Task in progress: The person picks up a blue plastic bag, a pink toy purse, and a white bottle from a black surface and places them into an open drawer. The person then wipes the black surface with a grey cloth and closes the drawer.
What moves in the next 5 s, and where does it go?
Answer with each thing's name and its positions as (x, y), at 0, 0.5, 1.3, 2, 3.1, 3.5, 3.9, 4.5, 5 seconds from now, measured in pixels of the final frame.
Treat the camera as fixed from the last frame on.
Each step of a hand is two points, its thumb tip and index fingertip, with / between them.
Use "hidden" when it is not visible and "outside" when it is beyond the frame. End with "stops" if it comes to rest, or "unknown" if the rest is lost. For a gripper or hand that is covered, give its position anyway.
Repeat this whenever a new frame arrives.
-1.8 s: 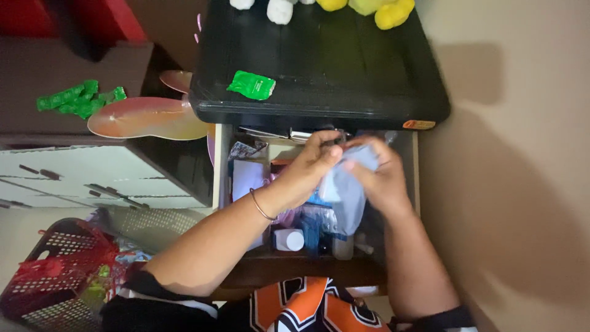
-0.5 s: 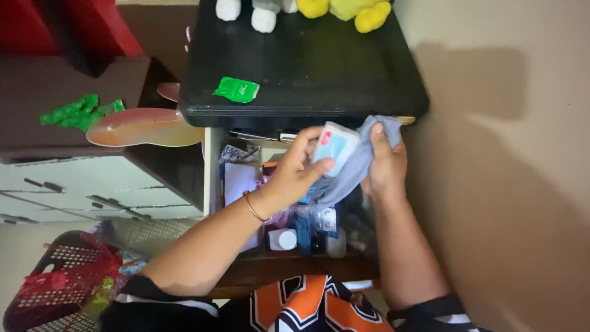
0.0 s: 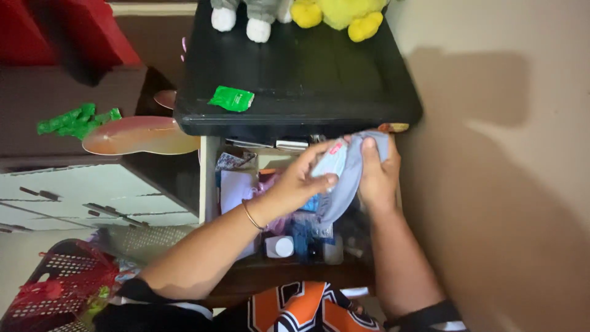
grey-blue cloth: (349, 177) (347, 168) (368, 155) (363, 155) (352, 158) (346, 159) (348, 157) (344, 159) (289, 156)
small white and blue box: (330, 161) (318, 161) (308, 175) (299, 176) stops
green sachet: (231, 99) (231, 99) (231, 99) (231, 99) (64, 182) (90, 172) (74, 129) hidden hidden
left hand: (335, 178)/(334, 141) (317, 176)/(325, 144) (292, 172)/(298, 170) (308, 163)/(306, 163) (65, 186)/(60, 187) (86, 181)/(79, 176) (66, 159)/(55, 162) (319, 213)/(310, 151) (274, 177)/(271, 150)
right hand: (359, 140)/(355, 136) (364, 137)/(363, 137) (396, 126)/(390, 130) (380, 129)/(402, 122) (373, 134)/(387, 126) (361, 137)/(375, 130) (364, 135)/(379, 126) (358, 151)/(377, 139) (329, 163)/(342, 126)

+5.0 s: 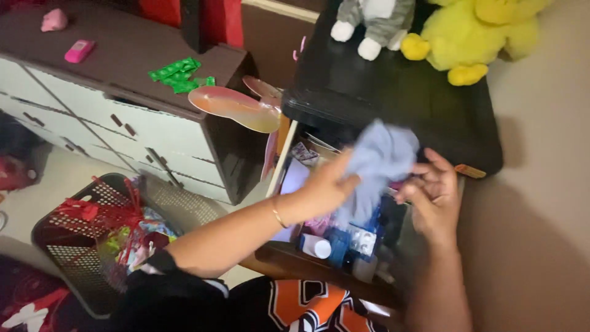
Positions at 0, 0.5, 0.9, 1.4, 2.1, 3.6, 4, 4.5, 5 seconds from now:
grey-blue cloth: (378, 166) (368, 98) (480, 130) (350, 66) (484, 155) (480, 121) (416, 126) (358, 72) (482, 126)
left hand: (357, 179)/(362, 155) (382, 127)/(383, 112) (476, 148)/(481, 138) (350, 79)/(351, 66) (467, 173)/(486, 171) (495, 145)/(492, 131) (403, 148)/(421, 135) (374, 97)/(373, 79) (490, 151)/(493, 142)
right hand: (408, 185)/(432, 157) (473, 182)/(482, 173) (494, 189)/(502, 184) (476, 182)/(483, 176) (490, 192)/(497, 186) (487, 189)/(492, 182) (481, 188)/(485, 182) (464, 185)/(468, 178) (473, 188)/(477, 180)

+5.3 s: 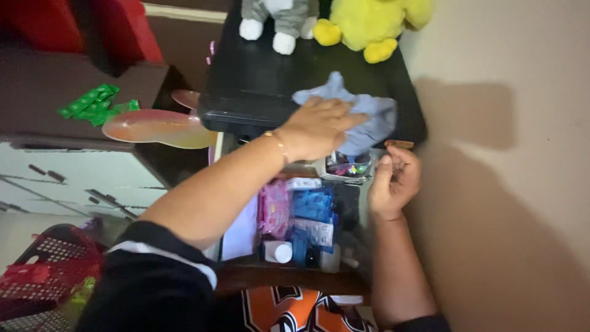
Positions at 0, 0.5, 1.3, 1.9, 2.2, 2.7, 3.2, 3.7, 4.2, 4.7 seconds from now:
grey-blue cloth: (355, 111) (250, 69) (395, 101) (254, 78) (259, 61) (256, 72) (228, 122) (215, 238) (240, 298) (374, 290)
left hand: (344, 134)/(365, 118) (266, 85)/(260, 68) (401, 125)/(408, 111) (273, 107)/(269, 86) (279, 82)/(272, 60) (270, 85)/(266, 81) (227, 145)/(231, 130) (190, 250)/(204, 240) (211, 310)/(200, 281) (225, 299)/(211, 285)
right hand: (388, 157)/(391, 148) (373, 160)/(373, 153) (386, 158)/(386, 150) (376, 160)/(374, 154) (373, 161)/(373, 153) (363, 157)/(361, 153) (343, 165)/(339, 160) (345, 158)/(341, 156) (247, 306)/(220, 296) (368, 314)/(377, 302)

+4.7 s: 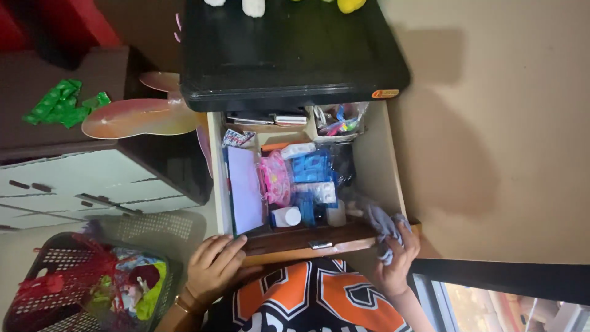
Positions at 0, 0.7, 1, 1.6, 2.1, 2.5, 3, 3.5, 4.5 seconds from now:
grey-blue cloth: (385, 231) (386, 189) (376, 171) (230, 179) (389, 169) (376, 167) (373, 161) (378, 122) (373, 60)
drawer with orange-brown front: (309, 183) (308, 166) (305, 158) (309, 153) (302, 157) (299, 156) (300, 154) (295, 146) (298, 130)
left hand: (257, 266)/(241, 256) (239, 208)/(228, 209) (229, 178)/(227, 181) (219, 202)/(220, 158) (219, 179)/(225, 160) (218, 177)/(223, 159) (217, 174)/(225, 156) (218, 151)/(218, 129) (217, 121)/(216, 101)
right hand: (383, 252)/(389, 240) (375, 203)/(384, 196) (368, 182)/(374, 175) (227, 200)/(218, 183) (388, 191)/(393, 172) (377, 174)/(383, 163) (378, 170)/(381, 163) (384, 129)/(394, 122) (368, 89)/(379, 69)

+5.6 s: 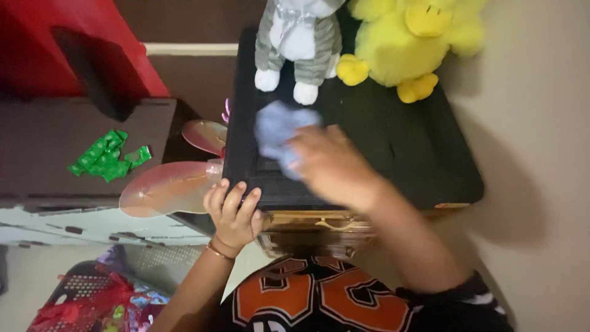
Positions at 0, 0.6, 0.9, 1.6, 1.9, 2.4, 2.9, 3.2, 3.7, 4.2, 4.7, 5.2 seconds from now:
grey-blue cloth: (284, 134) (351, 127) (294, 110) (254, 121) (270, 126) (226, 115) (443, 118) (276, 186) (242, 110) outside outside (251, 103)
left hand: (257, 212)/(260, 192) (259, 217)/(261, 196) (253, 217)/(260, 197) (259, 219)/(266, 203) (261, 220)/(268, 205) (257, 219)/(264, 205) (259, 220)/(264, 204) (256, 220)/(262, 207) (254, 220)/(263, 200) (249, 200)/(256, 193) (248, 198)/(254, 192) (250, 205)/(255, 196)
right hand: (296, 162)/(291, 145) (385, 91)/(368, 94) (326, 91)/(315, 76) (266, 149)/(268, 143) (272, 134)/(273, 96) (267, 147)/(233, 131) (445, 158)/(430, 146) (321, 200)/(289, 195) (270, 138)/(244, 129) outside outside (252, 110)/(247, 96)

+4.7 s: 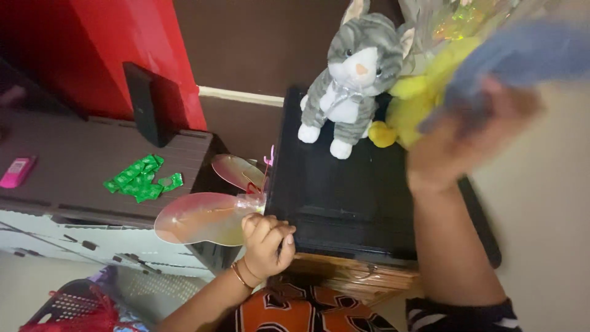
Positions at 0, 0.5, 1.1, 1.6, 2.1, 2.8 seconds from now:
grey-blue cloth: (516, 65) (295, 150) (461, 172) (452, 180) (302, 194) (453, 185)
left hand: (290, 236)/(293, 231) (291, 242)/(294, 234) (291, 238)/(293, 232) (289, 243)/(294, 234) (291, 243)/(294, 234) (326, 197)/(302, 205)
right hand: (468, 88)/(482, 81) (296, 156)/(293, 143) (471, 190)/(472, 179) (459, 217)/(454, 198) (323, 232)/(306, 208) (453, 209)/(466, 181)

